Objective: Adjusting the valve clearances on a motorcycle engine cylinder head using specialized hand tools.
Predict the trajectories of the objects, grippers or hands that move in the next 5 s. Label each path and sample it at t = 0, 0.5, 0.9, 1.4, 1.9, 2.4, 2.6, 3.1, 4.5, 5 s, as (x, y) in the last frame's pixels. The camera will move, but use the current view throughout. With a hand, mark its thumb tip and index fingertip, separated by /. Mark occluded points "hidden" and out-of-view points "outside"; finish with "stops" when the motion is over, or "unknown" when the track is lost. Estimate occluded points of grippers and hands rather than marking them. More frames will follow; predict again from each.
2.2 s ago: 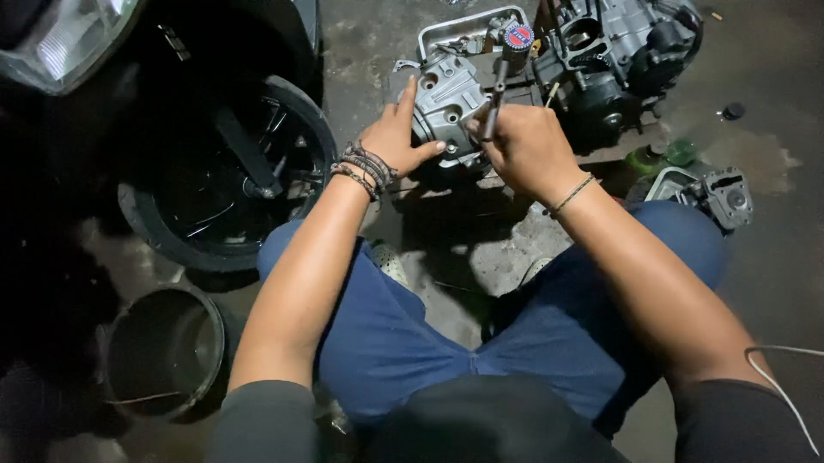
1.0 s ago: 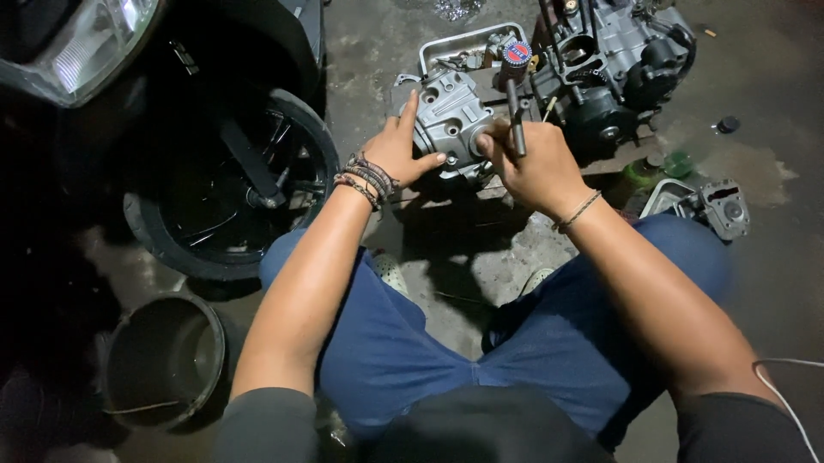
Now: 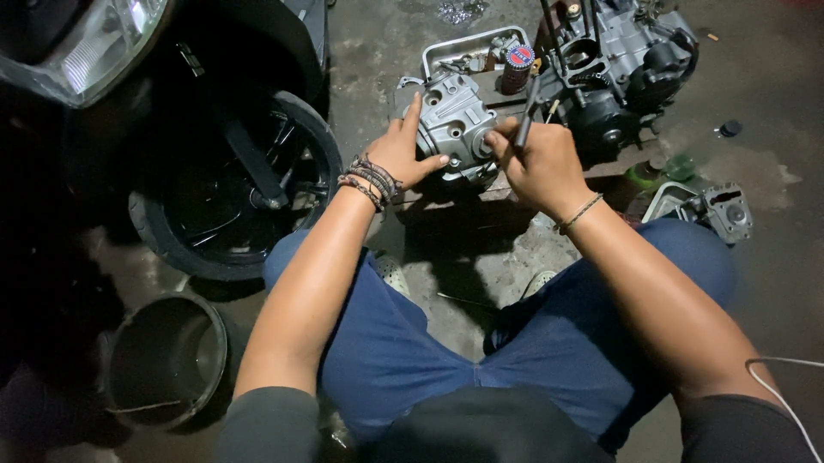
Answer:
metal T-handle wrench: (520, 129) (531, 132) (528, 134) (496, 118) (495, 120) (490, 124) (497, 120) (492, 122) (541, 128) (530, 130)
right hand: (495, 137)/(491, 142) (505, 140)/(503, 144) (502, 143)/(499, 145) (476, 128)/(482, 135) (488, 133)/(492, 143) (483, 141)/(487, 149) (494, 133)/(496, 144) (488, 143)/(495, 150) (539, 112)/(530, 129) (524, 115)/(516, 134)

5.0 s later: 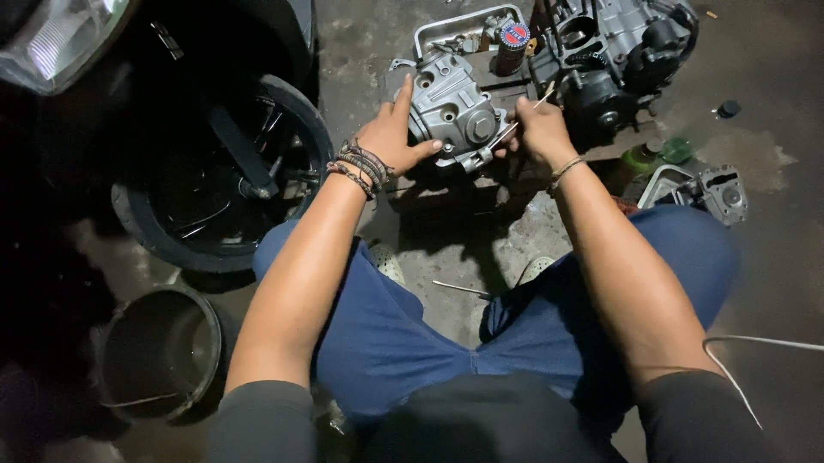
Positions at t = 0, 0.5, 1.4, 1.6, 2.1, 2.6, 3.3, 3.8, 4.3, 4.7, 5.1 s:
metal T-handle wrench: (528, 113) (531, 115) (535, 112) (535, 116) (540, 115) (541, 120) (558, 126) (550, 120) (546, 108) (547, 105) (531, 113)
right hand: (521, 98)/(513, 117) (532, 94)/(524, 114) (522, 109)/(513, 122) (523, 110)/(516, 122) (539, 98)/(530, 104) (539, 105)/(530, 113) (559, 109)/(548, 118) (545, 105)/(541, 112) (546, 89)/(543, 94) (541, 91)/(540, 92) (517, 112)/(518, 112)

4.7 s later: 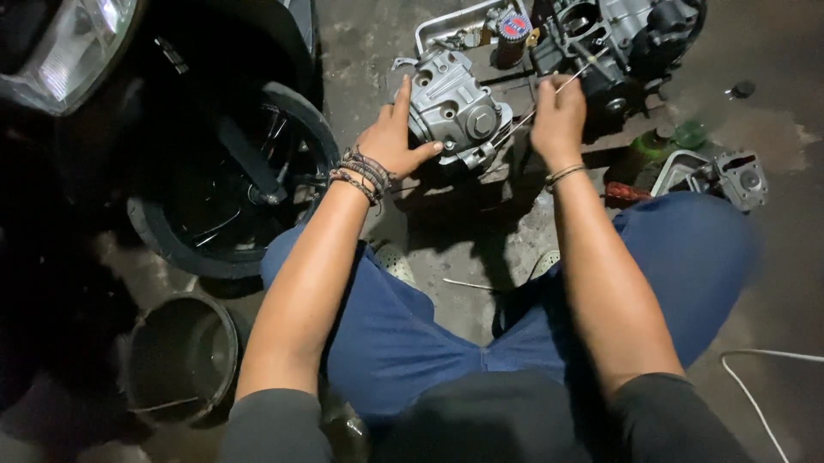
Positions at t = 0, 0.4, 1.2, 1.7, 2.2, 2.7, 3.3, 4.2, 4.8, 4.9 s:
metal T-handle wrench: (548, 99) (533, 107) (531, 111) (545, 113) (534, 122) (556, 128) (539, 116) (545, 114) (531, 116) (545, 110)
right hand: (542, 85)/(542, 85) (518, 107)/(520, 107) (515, 109)/(514, 109) (535, 106)/(534, 108) (513, 121)/(511, 130) (562, 112)/(548, 126) (520, 115)/(519, 122) (537, 105)/(539, 110) (523, 114)/(526, 124) (526, 111)/(528, 121)

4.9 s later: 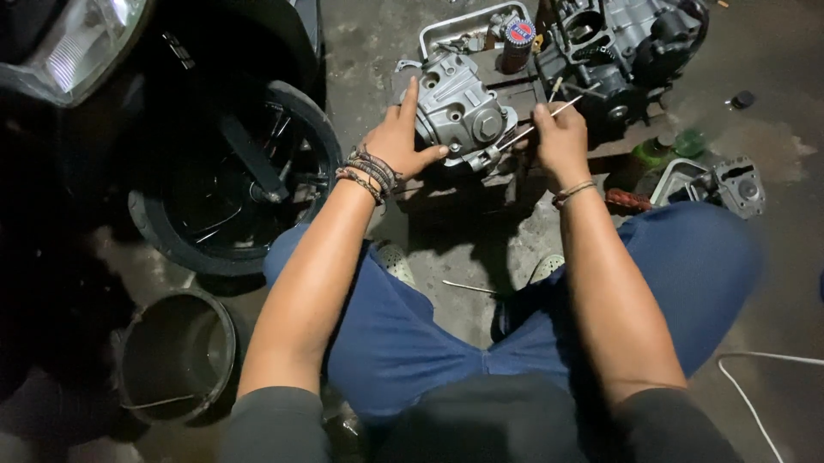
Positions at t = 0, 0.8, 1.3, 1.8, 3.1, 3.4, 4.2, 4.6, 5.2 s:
metal T-handle wrench: (547, 117) (536, 122) (547, 123) (541, 131) (552, 128) (538, 130) (541, 128) (545, 126) (532, 132)

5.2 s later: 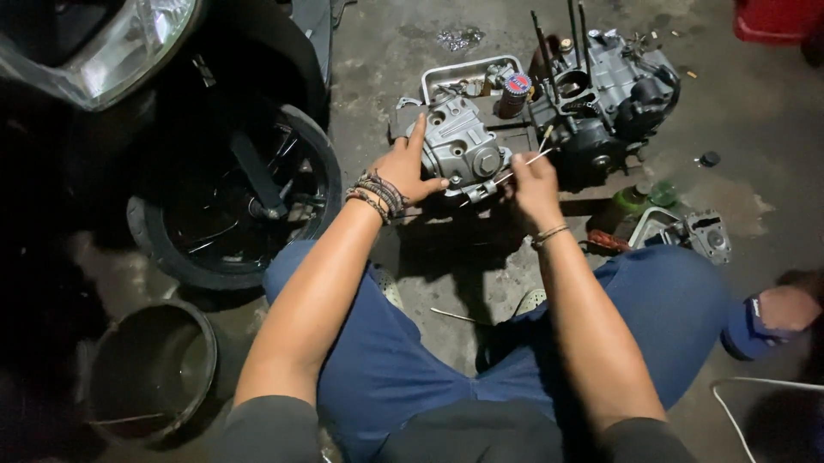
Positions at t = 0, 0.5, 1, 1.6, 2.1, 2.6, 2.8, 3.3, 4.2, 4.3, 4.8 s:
metal T-handle wrench: (529, 162) (544, 159) (542, 141) (544, 141) (531, 152) (572, 146) (593, 153) (543, 231) (533, 250) (528, 251) (521, 255)
right hand: (517, 156)/(514, 159) (540, 148)/(538, 150) (538, 128)/(538, 130) (539, 133)/(539, 132) (518, 148)/(518, 150) (566, 131)/(561, 134) (586, 135)/(579, 136) (529, 232)/(521, 214) (523, 248)/(518, 238) (518, 252)/(513, 242) (511, 250)/(508, 241)

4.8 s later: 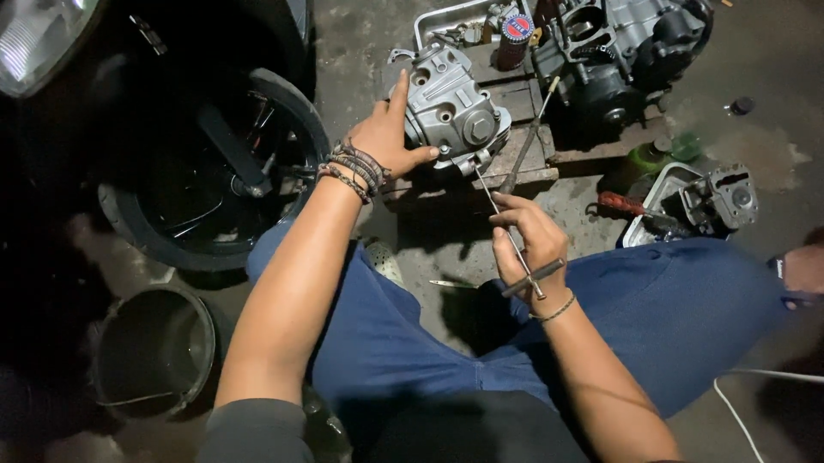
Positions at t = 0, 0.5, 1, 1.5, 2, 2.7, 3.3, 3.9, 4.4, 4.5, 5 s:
metal T-handle wrench: (510, 238) (459, 205) (408, 179) (395, 186) (392, 181) (397, 182) (408, 183) (402, 188) (399, 192) (411, 189) (412, 192)
left hand: (433, 150)/(403, 70) (465, 198)/(479, 192) (430, 179)/(431, 177) (427, 179)/(413, 188) (421, 174)/(407, 187) (435, 174)/(420, 183) (442, 179)/(432, 187) (437, 183)/(428, 190) (431, 184)/(424, 194) (441, 180)/(439, 187) (441, 182)/(438, 191)
right hand: (500, 233)/(495, 223) (453, 214)/(454, 206) (518, 108)/(515, 84) (492, 118)/(477, 87) (495, 123)/(487, 90) (497, 128)/(488, 91) (496, 124)/(491, 90) (501, 124)/(495, 92) stops

